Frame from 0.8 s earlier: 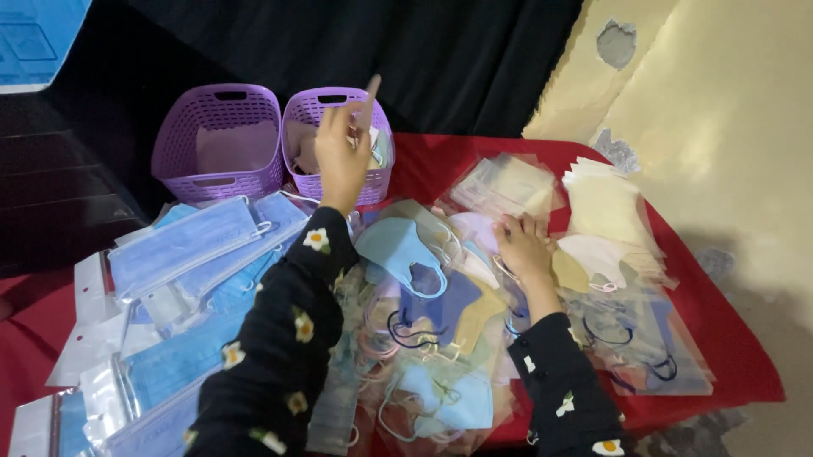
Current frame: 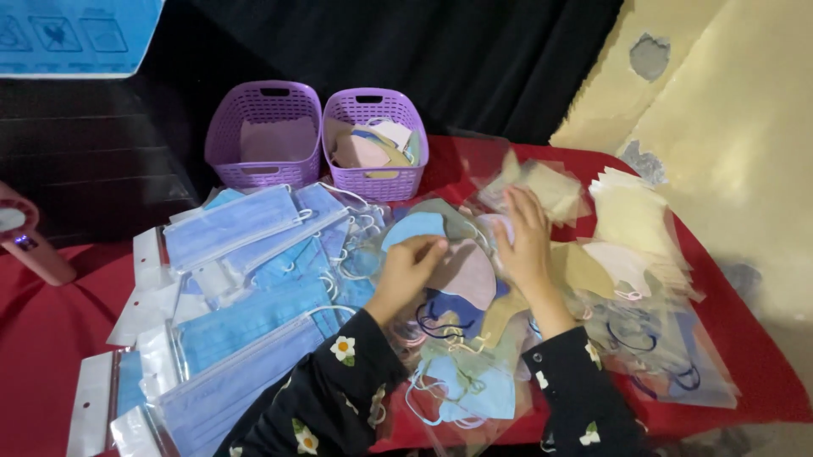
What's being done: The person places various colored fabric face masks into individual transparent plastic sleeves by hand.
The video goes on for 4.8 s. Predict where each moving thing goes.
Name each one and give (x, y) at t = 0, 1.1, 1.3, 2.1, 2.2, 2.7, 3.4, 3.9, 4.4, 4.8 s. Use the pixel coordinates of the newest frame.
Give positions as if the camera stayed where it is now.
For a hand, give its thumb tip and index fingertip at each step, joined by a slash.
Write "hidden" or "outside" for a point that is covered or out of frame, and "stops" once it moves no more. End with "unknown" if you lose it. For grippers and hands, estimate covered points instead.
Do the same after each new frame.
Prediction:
pale pink fabric face mask: (462, 270) (466, 263) (468, 247) (448, 254) (447, 256) (440, 227) (432, 242) (433, 222) (445, 226) (438, 226)
transparent plastic sleeve: (485, 184) (403, 213) (407, 212) (428, 210) (429, 211) (422, 214) (433, 208) (434, 207) (442, 206) (434, 193)
left hand: (450, 242)/(448, 238) (393, 209)/(378, 199) (389, 205)/(374, 197) (420, 221)/(405, 205) (424, 226)/(408, 209) (403, 212)/(379, 190) (430, 225)/(431, 202) (428, 229)/(417, 191) (444, 237)/(445, 238) (413, 216)/(405, 183)
right hand: (494, 220)/(504, 191) (485, 263)/(489, 252) (488, 235)/(490, 225) (464, 234)/(478, 221) (466, 234)/(481, 222) (454, 239)/(450, 245) (452, 245)/(449, 265) (460, 241)/(453, 243) (463, 237)/(458, 235) (454, 242)/(453, 228)

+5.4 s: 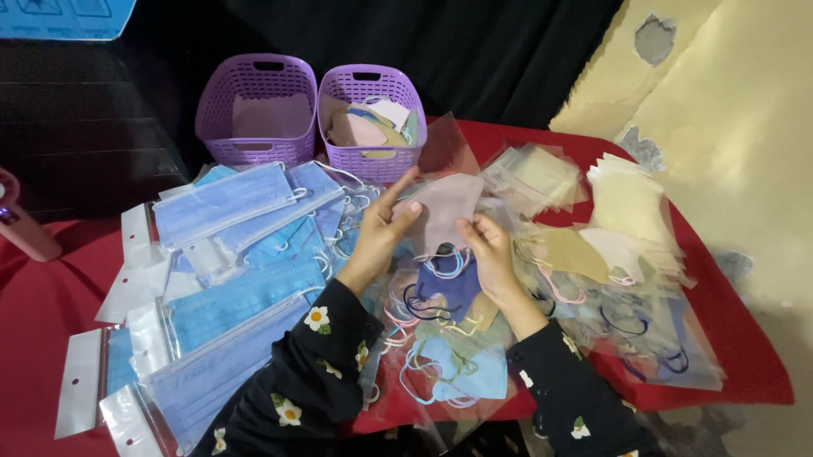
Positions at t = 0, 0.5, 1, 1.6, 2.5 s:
transparent plastic sleeve: (441, 175) (437, 176) (438, 183) (443, 197) (442, 202)
left hand: (414, 202)/(407, 163) (422, 208)/(414, 172) (446, 225)/(438, 204) (462, 251)/(457, 222) (444, 216)/(440, 205)

